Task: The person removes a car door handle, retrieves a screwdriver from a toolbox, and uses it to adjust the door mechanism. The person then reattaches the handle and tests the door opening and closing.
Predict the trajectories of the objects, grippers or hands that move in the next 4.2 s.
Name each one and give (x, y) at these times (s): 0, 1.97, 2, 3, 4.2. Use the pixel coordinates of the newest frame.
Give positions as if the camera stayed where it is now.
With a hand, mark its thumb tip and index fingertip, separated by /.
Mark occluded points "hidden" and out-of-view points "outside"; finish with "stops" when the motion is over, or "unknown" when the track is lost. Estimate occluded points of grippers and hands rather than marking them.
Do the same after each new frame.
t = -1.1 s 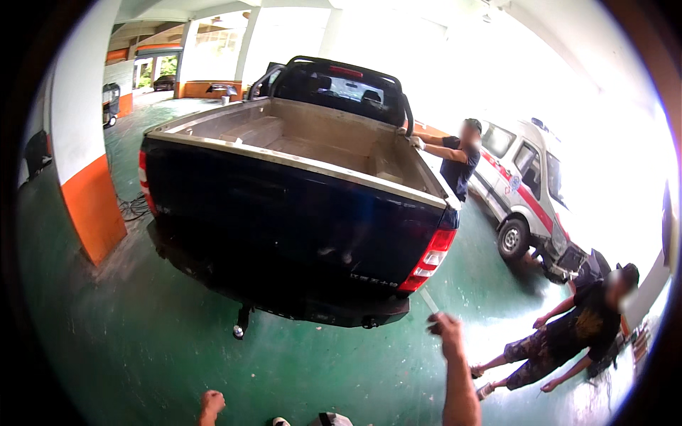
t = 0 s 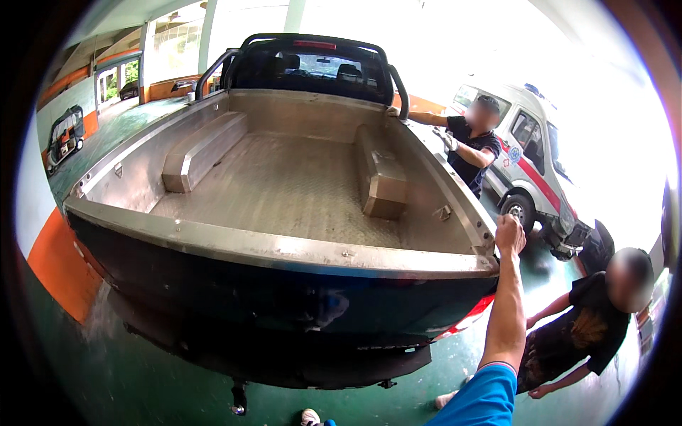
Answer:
slim metal screwdriver: hidden (62, 292) (63, 291) (99, 182) (169, 130)
left hand: (239, 425)/outside (55, 292)/(57, 292) (56, 288)/(58, 288) (94, 179)/(95, 181) (167, 126)/(168, 128)
right hand: (502, 216)/(506, 220) (64, 291)/(68, 295) (65, 288)/(69, 293) (100, 183)/(102, 187) (170, 131)/(169, 133)

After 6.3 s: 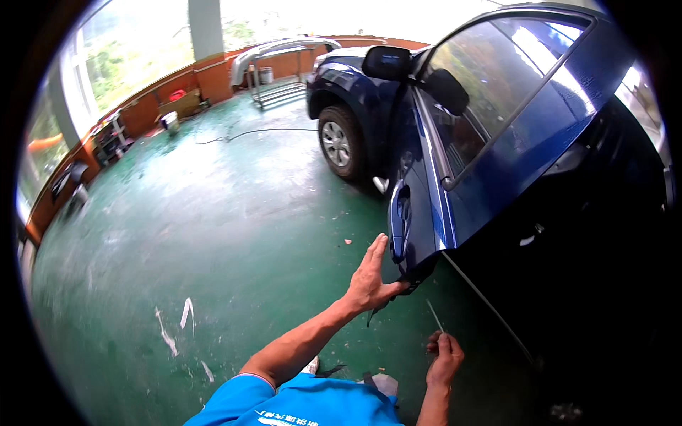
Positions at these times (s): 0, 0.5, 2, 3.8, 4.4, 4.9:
slim metal screwdriver: (438, 322) (412, 314) (404, 300) (406, 299) stops
left hand: (403, 283)/(381, 234) (388, 275)/(377, 233) (387, 268)/(385, 250) (390, 278)/(381, 238) (407, 288)/(418, 299) (409, 289)/(419, 303)
right hand: (445, 334)/(438, 332) (412, 326)/(416, 322) (400, 309)/(411, 303) (419, 306)/(413, 299) (417, 310)/(412, 301) (415, 310)/(407, 312)

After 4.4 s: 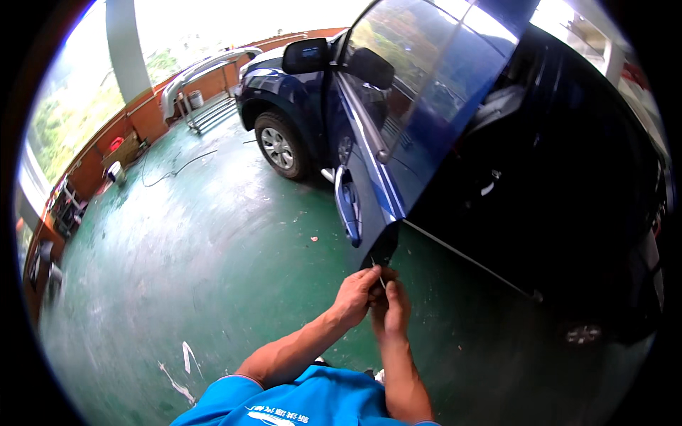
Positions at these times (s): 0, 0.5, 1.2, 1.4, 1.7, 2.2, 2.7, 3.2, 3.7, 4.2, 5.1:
slim metal screwdriver: (382, 281) (386, 278) (387, 279) (385, 278) (382, 280) (390, 277) (388, 274) (385, 272) (387, 280) (384, 273) (374, 267)
left hand: (378, 267)/(393, 274) (381, 267)/(395, 278) (381, 262)/(396, 271) (378, 268)/(386, 276) (369, 264)/(343, 229) (374, 266)/(357, 230) (371, 266)/(356, 230) (369, 264)/(355, 229) (369, 264)/(354, 230) (363, 262)/(354, 229) (349, 255)/(340, 225)
right hand: (394, 285)/(387, 277) (393, 285)/(386, 289) (395, 285)/(398, 278) (386, 287)/(390, 279) (385, 289)/(389, 281) (394, 288)/(397, 279) (393, 285)/(390, 274) (393, 282)/(383, 280) (396, 286)/(392, 281) (391, 279)/(385, 270) (379, 272)/(371, 273)

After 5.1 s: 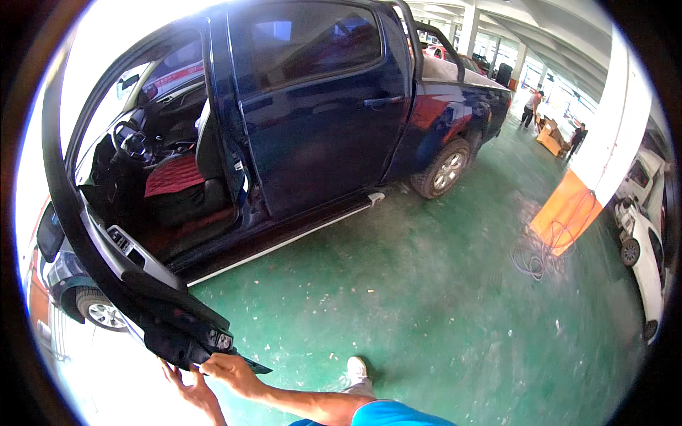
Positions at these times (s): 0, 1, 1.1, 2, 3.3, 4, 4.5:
slim metal screwdriver: (200, 366) (213, 360) (212, 363) (207, 369) (207, 355) stops
left hand: (190, 367)/(161, 357) (198, 364)/(163, 355) (198, 364)/(163, 354) (199, 366)/(163, 356) (203, 361)/(166, 355) (208, 360)/(168, 354) (212, 362)/(217, 361)
right hand: (205, 367)/(206, 371) (219, 363)/(220, 368) (221, 361)/(216, 365) (211, 368)/(205, 374) (217, 359)/(210, 351) (210, 351)/(203, 348) (211, 346)/(205, 338)

